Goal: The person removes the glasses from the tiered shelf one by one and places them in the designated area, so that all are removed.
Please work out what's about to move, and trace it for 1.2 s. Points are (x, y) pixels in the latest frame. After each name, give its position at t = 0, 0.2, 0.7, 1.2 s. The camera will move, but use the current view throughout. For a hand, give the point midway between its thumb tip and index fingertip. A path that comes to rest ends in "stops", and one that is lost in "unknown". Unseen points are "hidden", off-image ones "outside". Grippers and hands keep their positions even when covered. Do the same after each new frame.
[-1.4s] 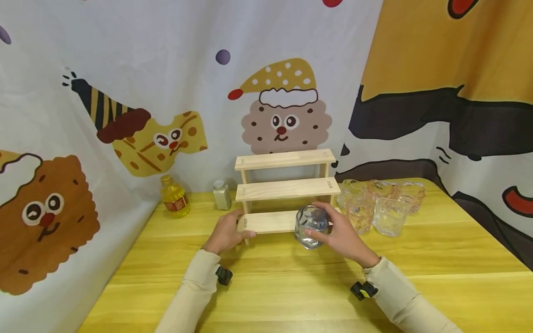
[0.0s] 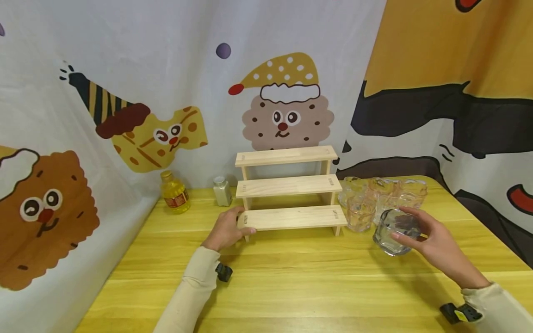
smoky grey faceted glass: (396, 232) (404, 232) (430, 234) (436, 228)
right hand: (399, 220) (407, 222) (434, 223) (445, 215)

